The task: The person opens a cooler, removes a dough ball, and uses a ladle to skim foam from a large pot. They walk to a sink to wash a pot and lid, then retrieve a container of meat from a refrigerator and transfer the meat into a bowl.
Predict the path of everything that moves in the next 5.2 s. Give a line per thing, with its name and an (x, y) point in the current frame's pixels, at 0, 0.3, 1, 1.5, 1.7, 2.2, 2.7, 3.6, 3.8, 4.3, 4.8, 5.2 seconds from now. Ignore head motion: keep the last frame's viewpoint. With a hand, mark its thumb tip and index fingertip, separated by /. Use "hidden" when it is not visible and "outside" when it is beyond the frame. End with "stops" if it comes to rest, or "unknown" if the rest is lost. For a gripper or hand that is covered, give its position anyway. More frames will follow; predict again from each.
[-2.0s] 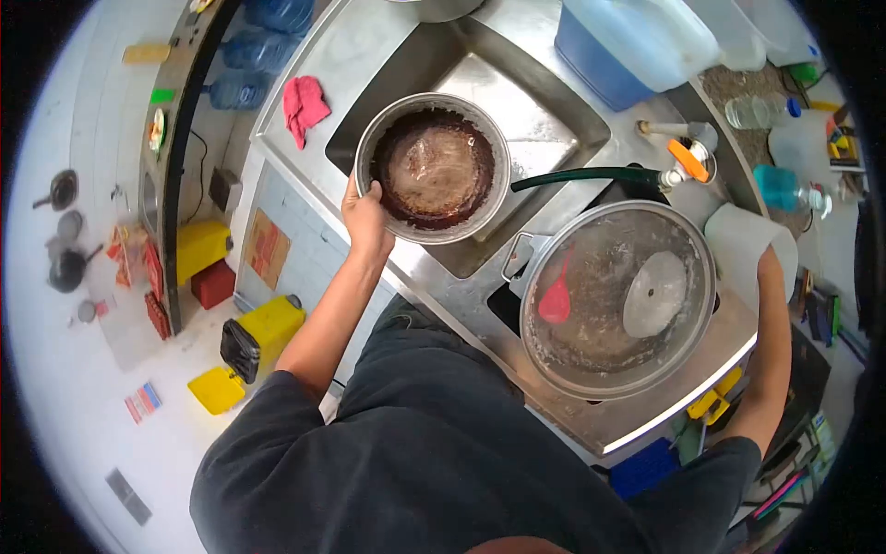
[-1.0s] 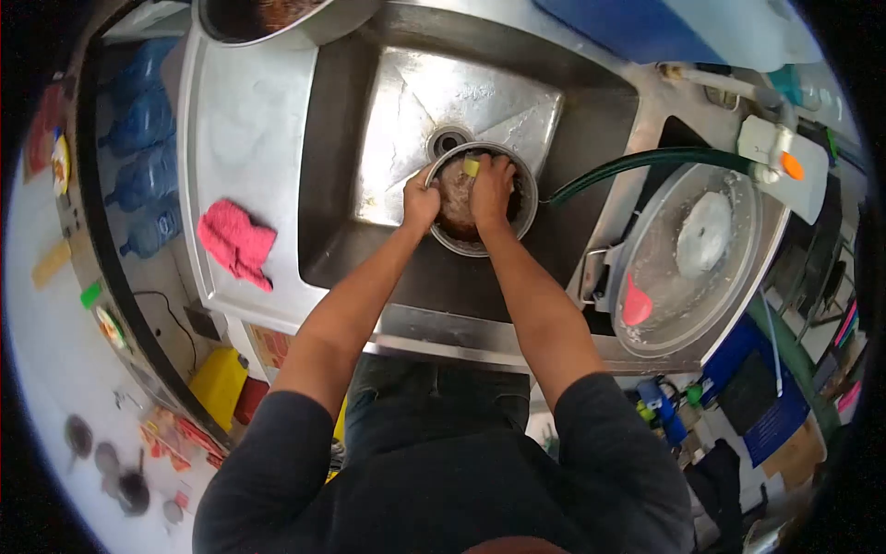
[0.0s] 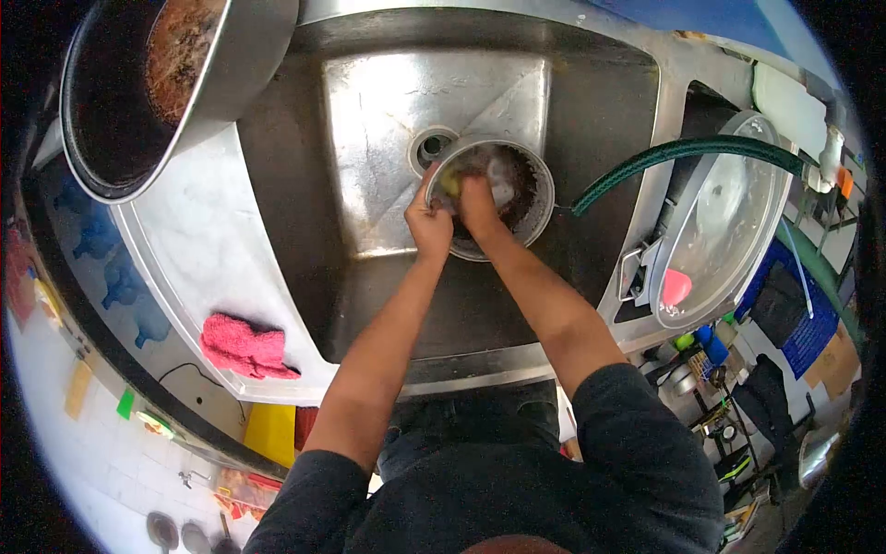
small metal pot with brown-stained interior: (490, 197) (492, 199) (501, 216) (507, 225) stops
yellow sponge: (453, 184) (471, 159) (497, 175) (496, 181) (497, 191) (499, 214) hidden hidden hidden hidden (476, 183) (474, 202)
left hand: (435, 204)/(437, 167) (437, 208)/(439, 167) (451, 217)/(456, 180) (455, 222)/(468, 184) (456, 222)/(467, 184) (456, 226)/(468, 184) (457, 222)/(467, 186) (466, 203)/(465, 189) (461, 202)/(461, 193) (456, 217)/(465, 187) (463, 198)/(463, 184) (460, 200)/(465, 190)
right hand: (465, 188)/(460, 182) (473, 172)/(474, 168) (496, 175)/(498, 171) (490, 188)/(491, 188) (481, 222)/(481, 216) (498, 218)/(503, 206) (506, 228)/(502, 212) (497, 211)/(494, 195) (513, 245)/(512, 227) (516, 232)/(510, 220) (479, 182)/(474, 176) (462, 225)/(456, 221)

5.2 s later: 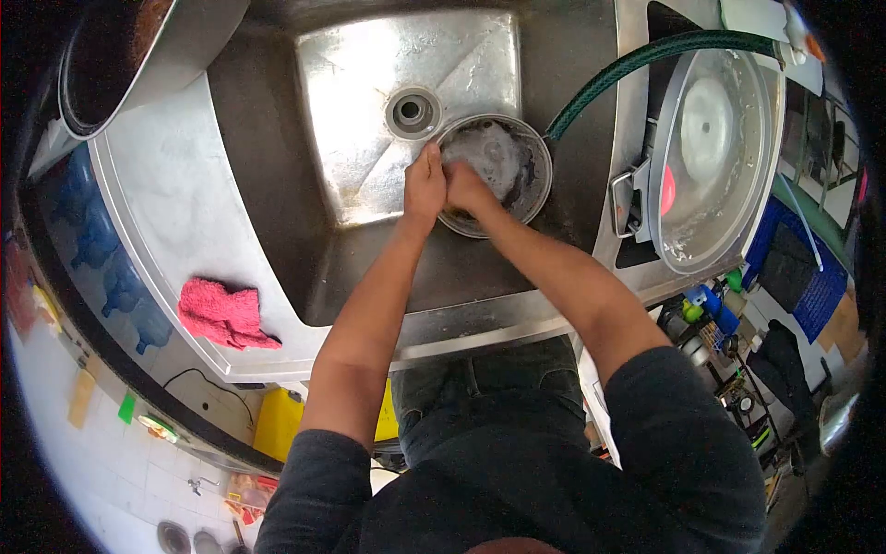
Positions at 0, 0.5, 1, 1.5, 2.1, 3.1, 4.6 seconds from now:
small metal pot with brown-stained interior: (490, 176) (490, 175) (486, 175) (490, 175) (488, 176) (503, 176) (466, 174)
yellow sponge: (455, 158) (454, 182) (453, 207) (444, 203) (447, 155) hidden hidden
left hand: (435, 146)/(440, 139) (433, 149)/(437, 146) (437, 160)/(432, 151) (441, 153)/(437, 154) (425, 152)/(430, 167) (509, 111)/(522, 119) (474, 236)/(454, 222)
right hand: (445, 183)/(439, 181) (464, 214)/(467, 214) (467, 219)/(466, 215) (448, 200)/(446, 194) (450, 169)/(449, 164) unknown

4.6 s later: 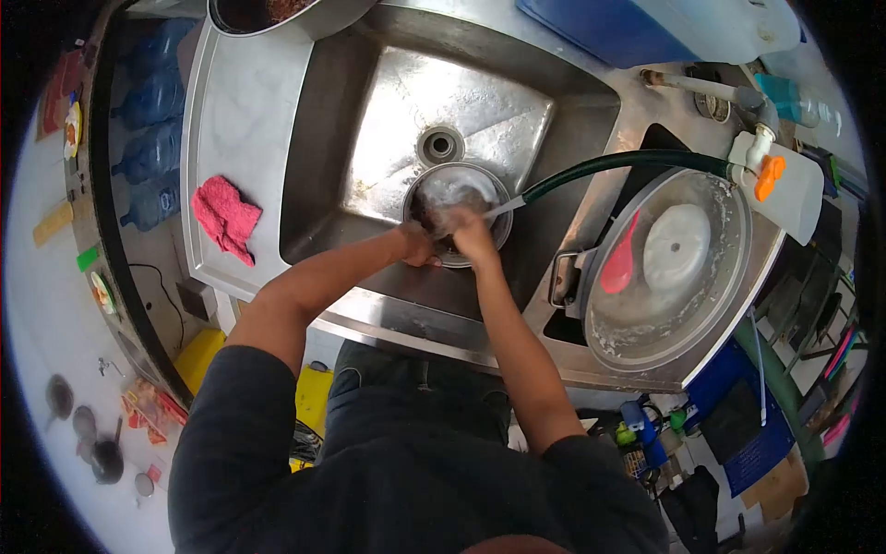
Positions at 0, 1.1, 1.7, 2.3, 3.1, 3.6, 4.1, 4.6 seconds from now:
small metal pot with brown-stained interior: (458, 213) (462, 216) (462, 216) (461, 215) (427, 196) (475, 199) (469, 215) (468, 212)
left hand: (441, 263)/(432, 247) (412, 210)/(413, 176) (411, 206)/(411, 176) (412, 206)/(414, 176) (431, 94)/(429, 116) (442, 164)/(430, 166) (427, 219)/(432, 189) (429, 220)/(429, 196)
right hand: (446, 221)/(446, 210) (443, 221)/(442, 212) (449, 213)/(446, 208) (444, 214)/(446, 213) (479, 188)/(467, 190) (436, 240)/(435, 230) (472, 188)/(478, 185) (464, 185)/(464, 180)

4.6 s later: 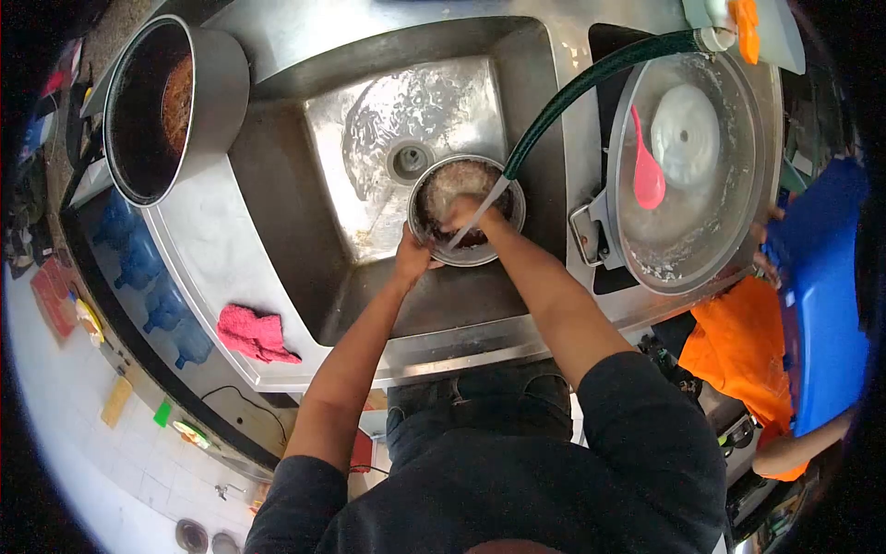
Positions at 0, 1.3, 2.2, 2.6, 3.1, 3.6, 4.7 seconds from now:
small metal pot with brown-stained interior: (467, 209) (433, 240) (403, 282) (440, 383) (361, 421) (333, 408) (338, 351)
pink plastic rice paddle: (647, 169) (647, 169) (619, 153) (621, 145) (695, 91) (678, 44) (464, 178)
orange tap handle: (748, 29) (748, 29) (748, 29) (748, 29) (740, 17) outside outside
left hand: (434, 238)/(422, 215) (492, 214)/(485, 205) (365, 355)/(345, 319) (386, 452)/(328, 436) (301, 441)/(305, 464) (300, 434)/(267, 427) (285, 404)/(256, 371)
right hand: (449, 186)/(447, 181) (498, 218)/(487, 217) (652, 187)/(645, 175) (679, 163)/(680, 156) unknown

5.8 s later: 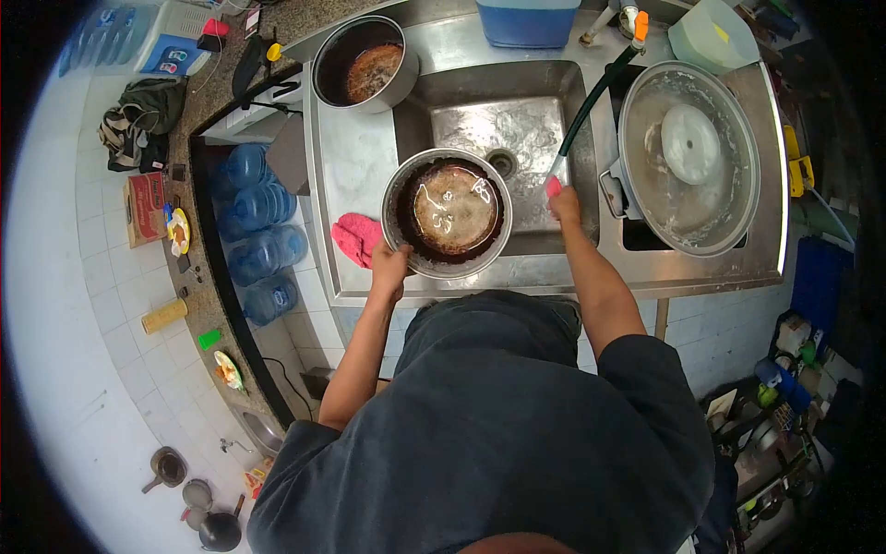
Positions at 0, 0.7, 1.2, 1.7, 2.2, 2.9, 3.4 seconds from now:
small metal pot with brown-stained interior: (446, 213) (436, 205) (444, 242) (435, 240) (524, 183) (697, 450) (655, 492)
pink plastic rice paddle: (554, 187) (642, 58) (622, 39) (624, 83) (628, 390) (557, 458) (570, 512)
left hand: (409, 248)/(409, 232) (383, 247)/(372, 205) (390, 281)/(381, 242) (368, 274)/(351, 253) (470, 203)/(482, 163) (680, 455)/(689, 446) (665, 487)/(668, 484)
right hand: (547, 189)/(551, 194) (663, 65)/(648, 28) (646, 42)/(648, 31) (623, 99)/(630, 95) (620, 398)/(622, 394) (548, 454)/(546, 455) (568, 512)/(566, 511)

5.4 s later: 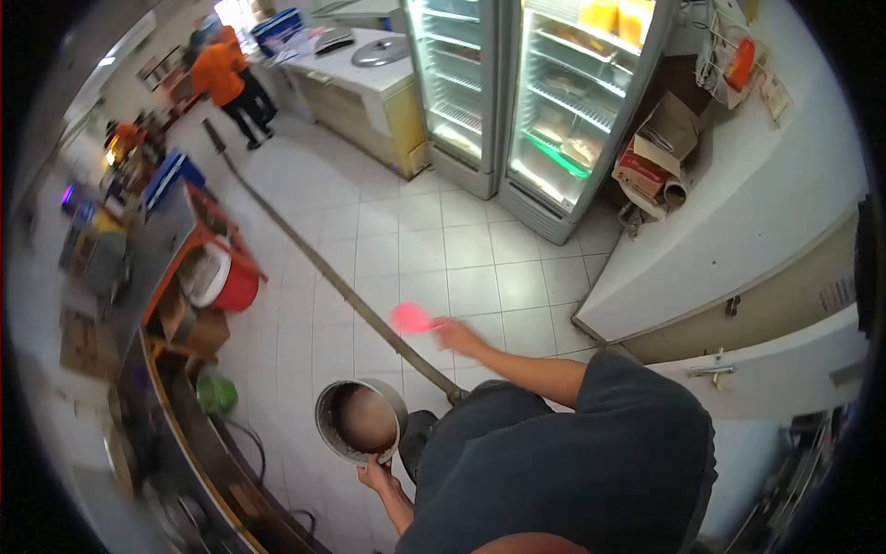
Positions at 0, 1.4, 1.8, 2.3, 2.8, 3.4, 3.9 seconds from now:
small metal pot with brown-stained interior: (361, 420) (338, 124) (372, 68) (381, 66) (381, 66) hidden hidden
pink plastic rice paddle: (414, 320) (335, 125) (372, 72) (381, 68) hidden hidden hidden
glass refrigerator door: (581, 111) (568, 73) (556, 90) (619, 197) (580, 245) (582, 293) (591, 290)
left hand: (376, 453)/(363, 449) (316, 139)/(315, 141) (355, 75)/(354, 77) (354, 68)/(355, 74) (505, 127)/(504, 135) (543, 130)/(539, 136) (553, 112)/(553, 115)
right hand: (438, 338)/(429, 330) (525, 19)/(534, 30) (496, 34)/(508, 43) (555, 113)/(576, 122) (591, 177)/(597, 167) (594, 217)/(602, 249) (591, 224)/(598, 248)

